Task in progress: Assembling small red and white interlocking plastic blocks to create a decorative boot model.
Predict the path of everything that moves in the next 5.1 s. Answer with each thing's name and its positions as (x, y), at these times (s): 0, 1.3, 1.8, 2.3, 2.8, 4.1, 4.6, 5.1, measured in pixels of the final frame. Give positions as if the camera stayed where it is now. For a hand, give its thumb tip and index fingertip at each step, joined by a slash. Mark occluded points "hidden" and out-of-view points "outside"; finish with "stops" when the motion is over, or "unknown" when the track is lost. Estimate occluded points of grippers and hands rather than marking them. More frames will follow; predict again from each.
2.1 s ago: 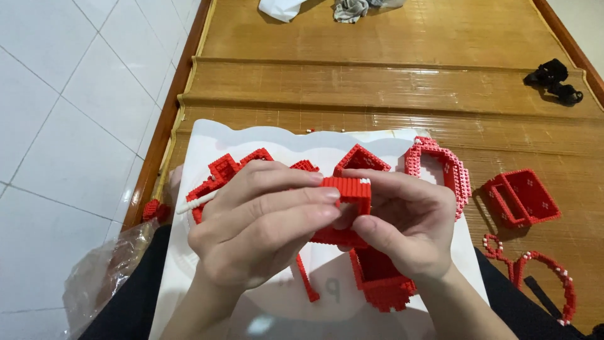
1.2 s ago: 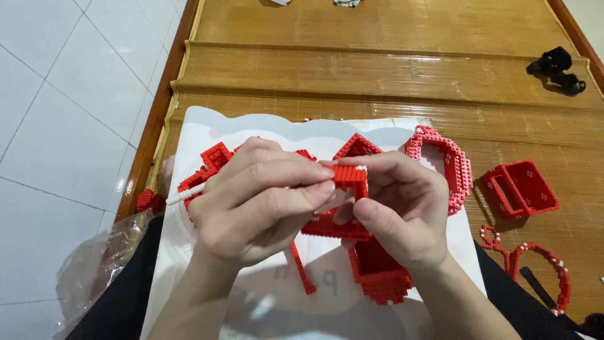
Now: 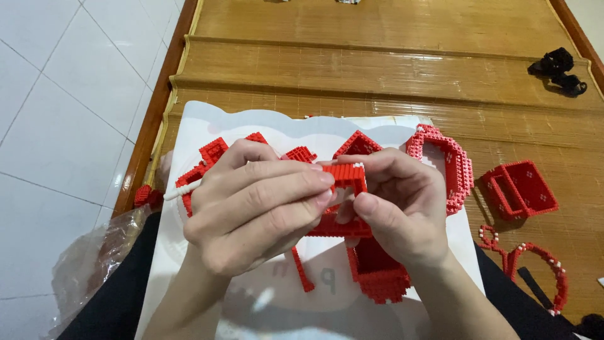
red and white square block cuff: (338, 198) (358, 206) (365, 205) (382, 211) (374, 209) (362, 174) (365, 181) (359, 163)
left hand: (337, 194)/(329, 209) (349, 217)/(335, 217) (345, 259)/(339, 226) (377, 224)/(376, 199) (368, 226)/(362, 202) (352, 199)/(352, 155) (359, 186)/(360, 165) (370, 207)/(348, 155)
right hand: (361, 203)/(352, 165) (369, 215)/(371, 179) (393, 201)/(388, 157) (402, 218)/(411, 171) (391, 217)/(407, 166) (380, 194)/(388, 146) (376, 190)/(383, 172) (354, 195)/(379, 156)

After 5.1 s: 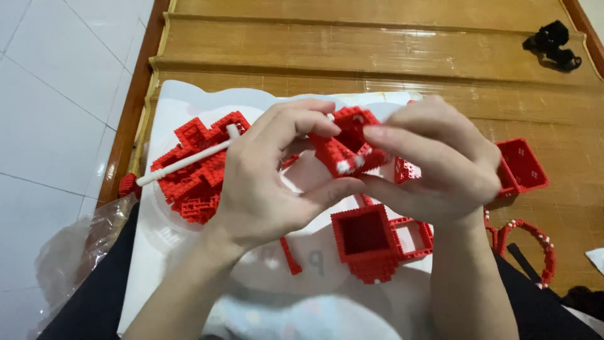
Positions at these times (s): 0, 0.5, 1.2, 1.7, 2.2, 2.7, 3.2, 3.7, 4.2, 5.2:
red and white square block cuff: (347, 142) (337, 181) (304, 158) (285, 148) (279, 188) (324, 179) (342, 179) (339, 173) (337, 177) (344, 210)
red block boot with white stripe: (366, 244) (367, 240) (333, 217) (323, 195) (336, 227) (346, 235) stops
left hand: (358, 190)/(334, 133) (324, 227)/(319, 174) (290, 198)/(290, 121) (305, 169)/(287, 145) (278, 219)/(279, 180) (297, 200)/(303, 163) (325, 222)/(320, 177) (330, 204)/(305, 149) (323, 191)/(318, 163) (340, 258)/(359, 164)
right hand: (343, 177)/(369, 134) (383, 269)/(381, 223) (343, 208)/(350, 123) (326, 185)/(317, 121) (362, 255)/(350, 200) (321, 239)/(372, 181) (382, 180)/(370, 180) (361, 187)/(366, 153) (360, 204)/(367, 166) (395, 263)/(358, 188)

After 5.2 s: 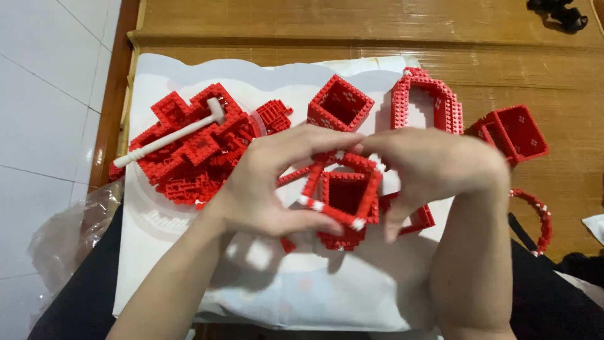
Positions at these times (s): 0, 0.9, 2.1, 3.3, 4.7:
red and white square block cuff: (342, 189) (252, 229) (318, 133) (306, 135) (333, 137)
red block boot with white stripe: (347, 210) (358, 195) (347, 197) (324, 186) (356, 203)
left hand: (339, 238)/(355, 141) (207, 234)/(256, 159) (226, 154)/(297, 106) (305, 189)/(292, 95) (274, 143)/(289, 136)
right hand: (397, 242)/(358, 169) (384, 223)/(353, 165) (358, 167)/(332, 98) (346, 187)/(334, 121) (388, 159)/(352, 93)

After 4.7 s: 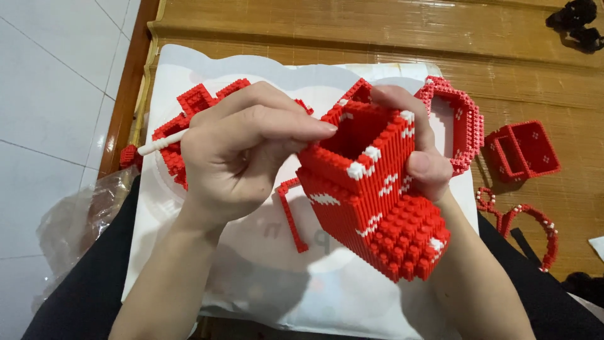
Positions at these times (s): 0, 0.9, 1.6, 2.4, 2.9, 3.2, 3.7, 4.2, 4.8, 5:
red and white square block cuff: (361, 140) (391, 148) (354, 102) (313, 146) (348, 167) (336, 152) (297, 126) (319, 173) (352, 77) (359, 31)
red block boot with white stripe: (377, 208) (432, 214) (369, 176) (338, 225) (344, 197) (341, 194) (341, 194) (340, 193) (398, 120) (429, 127)
red block boot with white flowers: (357, 93) (357, 93) (357, 93) (357, 93) (357, 93) (357, 93) (370, 103) (398, 120) (377, 114) (367, 112)
left hand: (300, 142)/(321, 136) (334, 198)/(351, 132) (302, 134)/(330, 70) (292, 211)/(292, 153) (329, 198)/(329, 177) (324, 186)/(311, 169) (286, 172)/(320, 79) (321, 208)/(343, 152) (383, 133)/(385, 50) (386, 75)/(394, 31)
right hand: (413, 165)/(380, 96) (425, 135)/(382, 78) (401, 139)/(370, 79) (490, 234)/(474, 56) (533, 96)/(542, 40) (376, 157)/(386, 74) (383, 140)/(378, 73) (414, 144)/(402, 71) (444, 171)/(419, 44) (459, 152)/(426, 85)

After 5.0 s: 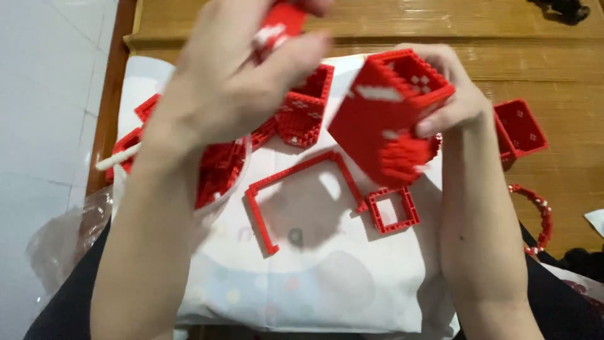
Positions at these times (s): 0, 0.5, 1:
red block boot with white stripe: (389, 115) (399, 113) (361, 99)
left hand: (314, 70)/(316, 24) (272, 111)/(283, 103) (276, 99)/(286, 85)
right hand: (421, 138)/(381, 74) (428, 123)/(407, 66) (375, 114)/(373, 63)

